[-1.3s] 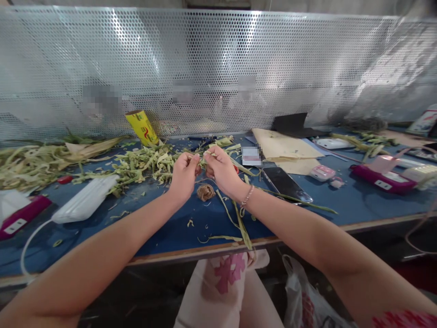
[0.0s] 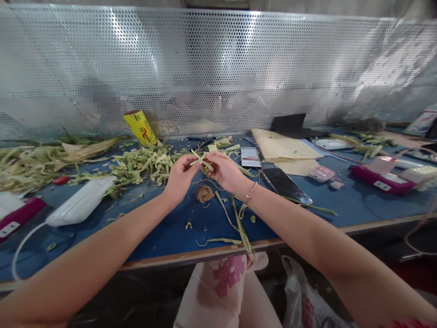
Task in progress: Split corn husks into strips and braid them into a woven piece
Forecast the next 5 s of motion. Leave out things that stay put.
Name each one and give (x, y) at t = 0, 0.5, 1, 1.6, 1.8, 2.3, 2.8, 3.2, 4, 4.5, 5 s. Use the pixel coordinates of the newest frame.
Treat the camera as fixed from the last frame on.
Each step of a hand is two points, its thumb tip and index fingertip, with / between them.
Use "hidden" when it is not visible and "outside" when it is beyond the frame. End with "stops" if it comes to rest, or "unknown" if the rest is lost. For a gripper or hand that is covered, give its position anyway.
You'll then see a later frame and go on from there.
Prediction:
narrow green corn husk strip: (199, 161) (194, 168) (196, 162) (200, 163) (200, 166) (193, 176) (193, 176) (198, 167) (196, 162) stops
left hand: (202, 163)/(199, 160) (195, 156)/(194, 161) (200, 163)/(187, 155) (199, 168)/(202, 164) (201, 170)/(201, 165) (197, 162)/(193, 164) (196, 164)/(193, 163) (201, 166)/(197, 167) (196, 162)/(196, 166) stops
right hand: (206, 154)/(209, 158) (203, 165)/(200, 156) (203, 161)/(203, 164) (206, 161)/(203, 161) (209, 160)/(203, 162) (209, 165)/(197, 162) (201, 169)/(197, 164) (203, 161)/(202, 164) (199, 162)/(201, 165) (200, 162)/(202, 166) (205, 160)/(200, 161)

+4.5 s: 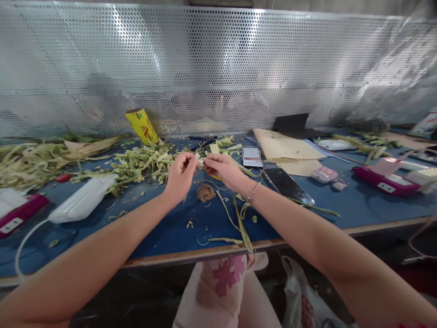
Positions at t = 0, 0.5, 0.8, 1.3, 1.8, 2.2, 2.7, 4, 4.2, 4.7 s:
narrow green corn husk strip: (197, 160) (198, 162) (193, 179) (195, 175) (193, 180) (195, 173) (201, 167) (196, 176) (194, 178) (194, 181)
left hand: (197, 158)/(196, 164) (197, 160)/(197, 164) (200, 161)/(195, 163) (203, 164)/(203, 170) (200, 159)/(199, 167) (195, 159)/(196, 166) (198, 164)/(199, 171) (197, 160)/(193, 166) stops

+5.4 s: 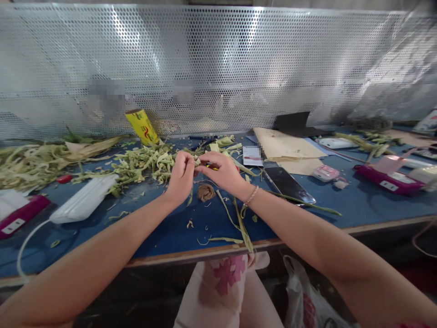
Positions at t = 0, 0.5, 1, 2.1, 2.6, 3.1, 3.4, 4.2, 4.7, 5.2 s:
narrow green corn husk strip: (195, 173) (198, 171) (195, 177) (200, 172) (203, 162) (201, 164) (190, 169) (188, 181) (185, 191) (188, 199)
wide pale corn husk strip: (214, 148) (214, 148) (214, 148) (214, 148) (214, 148) (214, 148) (214, 148) (214, 148) (214, 148) (199, 150)
left hand: (195, 158)/(192, 164) (195, 161)/(194, 166) (193, 160)/(192, 164) (203, 159)/(199, 161) (204, 162)/(200, 159) (200, 160)/(198, 159) (189, 155)/(187, 158) (188, 165)/(191, 167) (190, 167)/(192, 166) (200, 169)/(199, 161)
right hand: (197, 168)/(196, 163) (201, 163)/(199, 163) (200, 166)/(193, 162) (205, 159)/(202, 157) (205, 159)/(202, 159) (205, 160)/(203, 159) (213, 155)/(210, 153) (214, 169)/(207, 166) (205, 170)/(201, 169) (208, 157)/(201, 150)

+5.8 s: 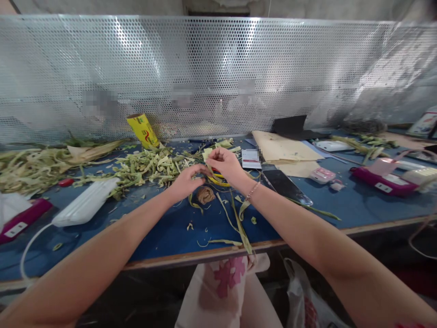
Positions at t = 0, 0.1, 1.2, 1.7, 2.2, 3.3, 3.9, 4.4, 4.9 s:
wide pale corn husk strip: (207, 158) (205, 158) (204, 159) (197, 145) (205, 149) (205, 154) stops
left hand: (207, 179)/(210, 176) (208, 175)/(208, 175) (201, 164)/(200, 165) (198, 164)/(199, 165) (201, 166)/(199, 165) (204, 167)/(201, 165) (203, 166)/(201, 168) (204, 167)/(198, 166) (202, 165)/(195, 165)
right hand: (205, 161)/(210, 157) (204, 163)/(207, 154) (206, 163)/(202, 164) stops

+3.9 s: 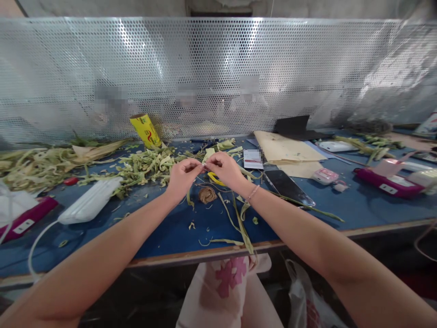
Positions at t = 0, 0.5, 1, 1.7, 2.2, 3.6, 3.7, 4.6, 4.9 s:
wide pale corn husk strip: (208, 156) (208, 154) (208, 153) (205, 153) (206, 153) (204, 165) stops

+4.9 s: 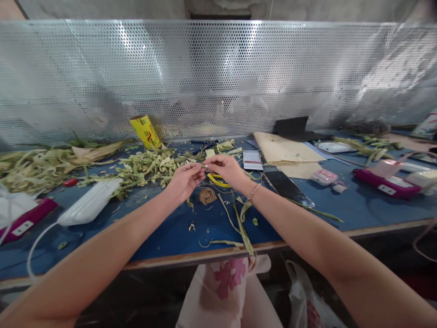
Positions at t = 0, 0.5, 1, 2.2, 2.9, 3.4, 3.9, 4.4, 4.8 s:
wide pale corn husk strip: (205, 167) (205, 167) (202, 161) (206, 154) (200, 151) (197, 155) (201, 156) (199, 152) (195, 151)

